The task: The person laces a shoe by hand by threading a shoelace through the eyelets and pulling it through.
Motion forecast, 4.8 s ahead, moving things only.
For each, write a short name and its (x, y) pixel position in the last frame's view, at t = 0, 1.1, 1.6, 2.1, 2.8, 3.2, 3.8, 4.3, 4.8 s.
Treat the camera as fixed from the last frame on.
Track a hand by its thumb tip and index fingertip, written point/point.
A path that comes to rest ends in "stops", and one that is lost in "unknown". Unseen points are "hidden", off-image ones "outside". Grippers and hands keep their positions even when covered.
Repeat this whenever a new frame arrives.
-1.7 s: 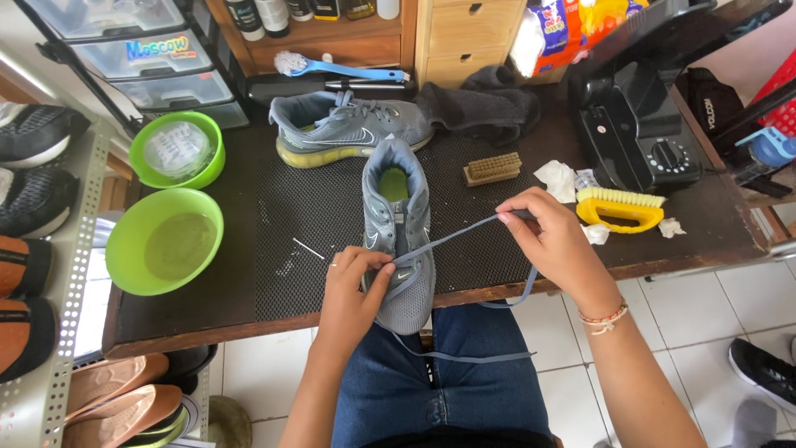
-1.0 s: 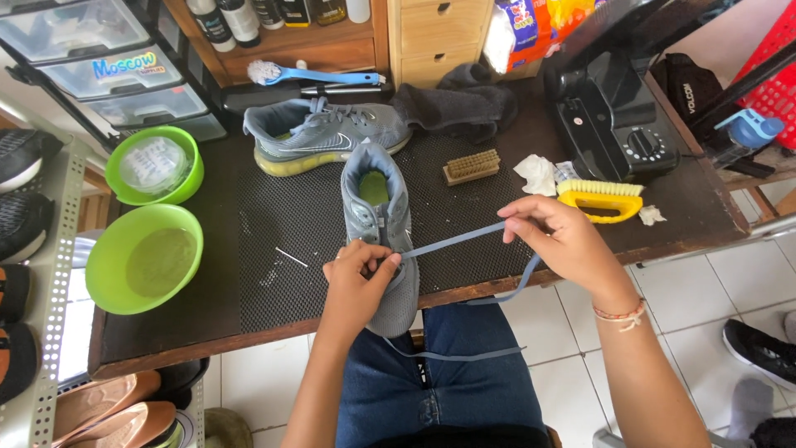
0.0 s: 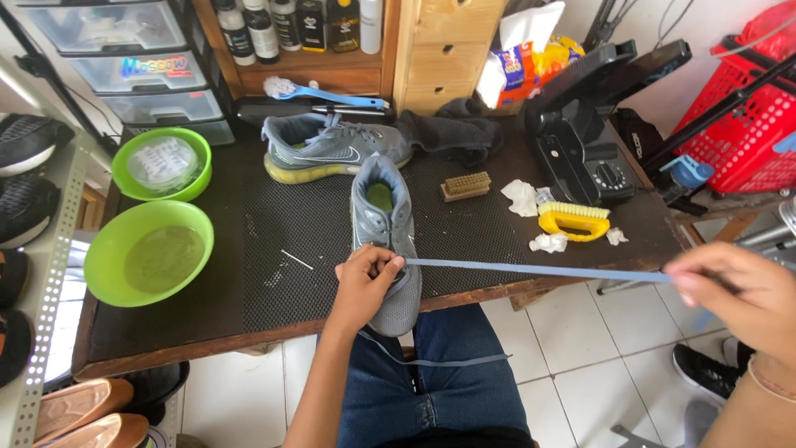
blue-grey shoelace: (510, 268) (530, 291) (453, 358) (490, 343) (496, 266) (484, 263) (412, 274) (374, 274) (359, 281)
left hand: (400, 261)/(401, 268) (380, 278)/(383, 280) (409, 268)/(397, 271) (388, 260)/(374, 276) (356, 260)/(345, 266) (307, 278)/(302, 284) (283, 256)/(296, 260) (273, 277)/(256, 288) (225, 290)/(224, 301)
right hand: (681, 278)/(669, 270) (745, 321)/(719, 344) unknown

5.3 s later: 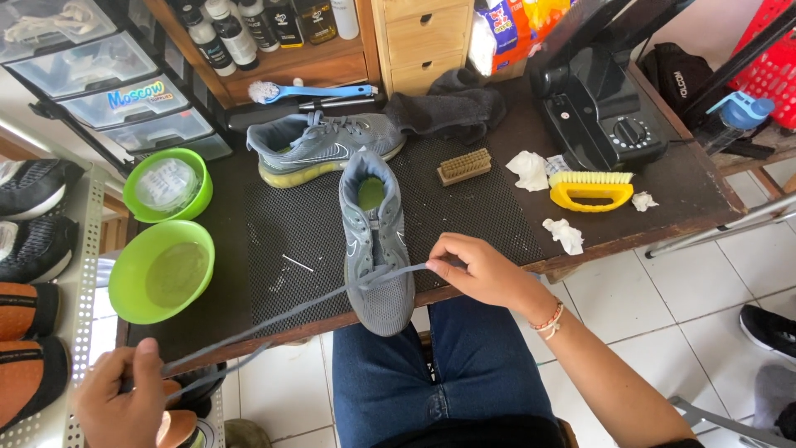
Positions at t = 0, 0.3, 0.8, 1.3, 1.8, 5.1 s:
blue-grey shoelace: (342, 291) (355, 288) (383, 279) (379, 270) (379, 268) (373, 253)
grey sneaker with green insole: (376, 243) (376, 243) (367, 240) (365, 237) stops
left hand: (153, 343)/(159, 374) (215, 327)/(209, 322) (379, 291)/(365, 295) (356, 269)/(355, 274) (354, 267)/(352, 274) (292, 445)/(285, 437)
right hand: (429, 267)/(432, 271) (433, 258)/(436, 259) (400, 291)/(399, 271) (406, 268)/(403, 267) (406, 251)/(403, 249) (408, 243)/(406, 240)

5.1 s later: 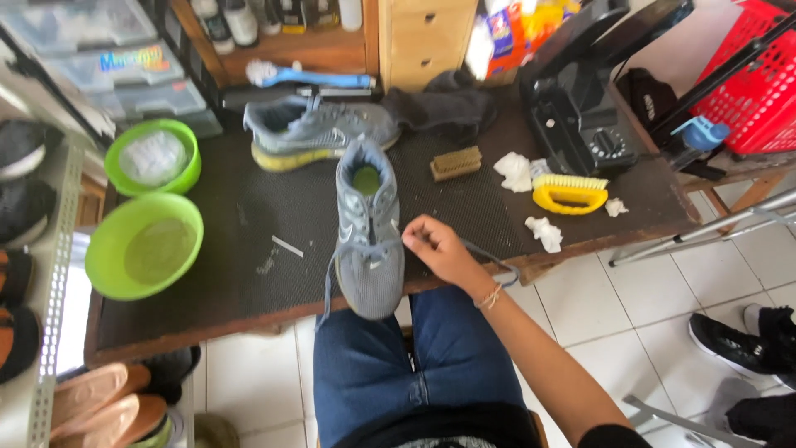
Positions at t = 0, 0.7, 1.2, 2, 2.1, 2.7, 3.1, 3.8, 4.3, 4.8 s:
blue-grey shoelace: (371, 249) (384, 246) (386, 243) (388, 242) (388, 242) (408, 237) (435, 242) (445, 266) (426, 294) (435, 279)
left hand: (283, 440)/(274, 433) (356, 245)/(346, 239) (349, 238)/(347, 245) (336, 233)/(336, 228) (338, 231)/(338, 225) (377, 246)/(373, 243) (385, 252)/(380, 253) (396, 257)/(398, 272) (371, 273)/(376, 288) (348, 280)/(351, 296)
right hand: (407, 240)/(404, 238) (411, 236)/(409, 230) (421, 220)/(415, 216) (436, 218)/(433, 215) (438, 219)/(433, 215) (449, 224)/(440, 218) (491, 232)/(480, 223) (499, 270)/(489, 257) (480, 314)/(466, 311) (520, 288)/(529, 296)

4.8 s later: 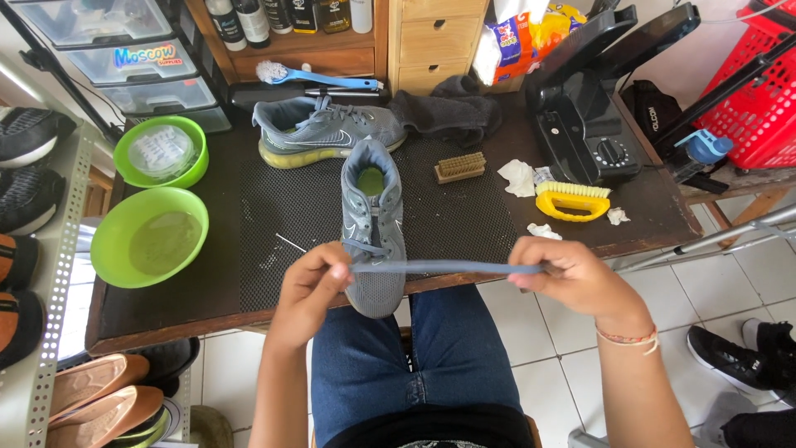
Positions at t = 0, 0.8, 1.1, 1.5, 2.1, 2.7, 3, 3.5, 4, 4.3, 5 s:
blue-grey shoelace: (429, 266) (439, 268) (436, 273) (438, 269) (433, 277) (423, 260) (413, 257) (389, 264) (388, 260) (388, 258) (377, 270)
left hand: (344, 264)/(346, 280) (340, 280)/(345, 298) (331, 270)/(336, 288) (332, 277)/(338, 298) (343, 306)/(345, 320) (328, 312)/(333, 325) (339, 304)/(342, 309) (354, 263)/(353, 258) (372, 244)/(375, 242) (370, 244)/(378, 241) (372, 239)/(375, 236)
right hand: (512, 279)/(521, 287) (529, 239)/(520, 229) (516, 276)/(529, 286) (538, 255)/(545, 270) (513, 229)/(500, 239) (512, 197)/(493, 194) (486, 204)/(467, 206) (414, 234)/(410, 227) (391, 231)/(388, 228) (386, 234)/(383, 232) (384, 234)/(383, 228)

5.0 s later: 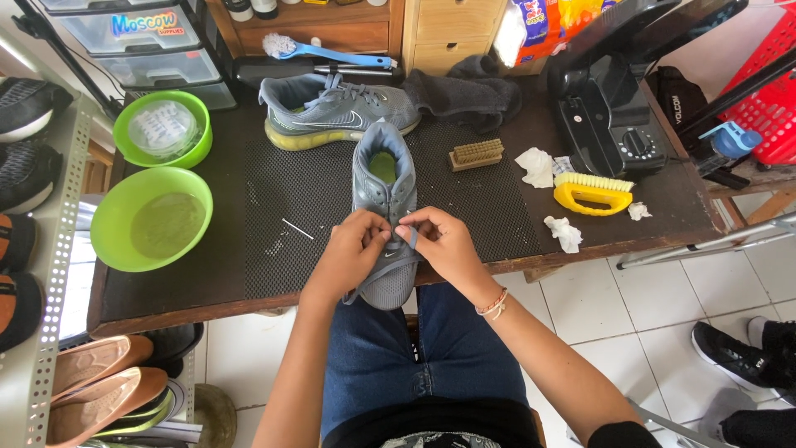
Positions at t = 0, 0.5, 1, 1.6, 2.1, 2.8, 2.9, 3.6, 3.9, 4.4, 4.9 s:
blue-grey shoelace: (392, 265) (376, 259) (374, 247) (320, 234) (335, 252) (383, 243) (385, 243) (364, 244) (355, 244) (347, 244) (339, 247)
left hand: (387, 232)/(390, 229) (338, 214)/(343, 212) (310, 208)/(315, 206) (196, 240)/(186, 237) (229, 284)/(215, 264) (362, 240)/(357, 244) (367, 242)/(360, 245) (318, 255)/(317, 261) (292, 255)/(294, 262) (270, 252)/(274, 261) (256, 265)/(261, 271)
right hand: (400, 228)/(399, 222) (405, 217)/(397, 220) (403, 214)/(395, 222) (404, 217)/(400, 223) (408, 218)/(399, 223) (404, 202)/(401, 215) (406, 202)/(401, 214) (402, 210)/(400, 208) (398, 223)/(400, 213) (403, 232)/(400, 218) (407, 236)/(401, 221)

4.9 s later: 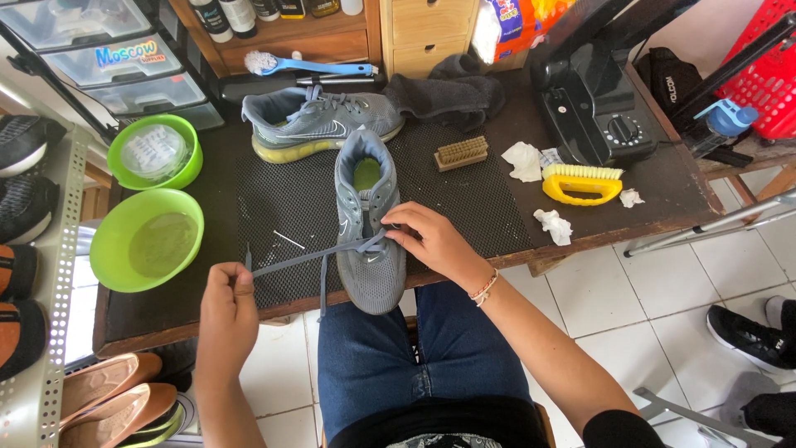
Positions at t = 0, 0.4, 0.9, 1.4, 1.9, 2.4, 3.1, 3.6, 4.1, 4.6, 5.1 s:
blue-grey shoelace: (323, 253) (314, 260) (298, 263) (280, 236) (331, 219) (339, 225) (331, 230) (300, 230) (267, 253) (264, 249) (274, 240)
left hand: (243, 276)/(249, 281) (218, 294)/(222, 300) (191, 269)/(190, 274) (201, 226)/(159, 225) (325, 207)/(320, 206) (321, 233)/(325, 233) (291, 229)/(296, 252) (207, 220)/(217, 247) (207, 248)/(251, 261) (217, 238)/(252, 257) (235, 236)/(225, 259)
right hand: (389, 238)/(382, 223) (390, 238)/(383, 223) (392, 234)/(380, 223) (400, 230)/(382, 219) (428, 245)/(411, 238) (434, 264)/(415, 258) (452, 267)/(436, 265) (423, 241)/(408, 244) (258, 273)/(225, 245) (242, 268)/(232, 264) (285, 214)/(286, 222)

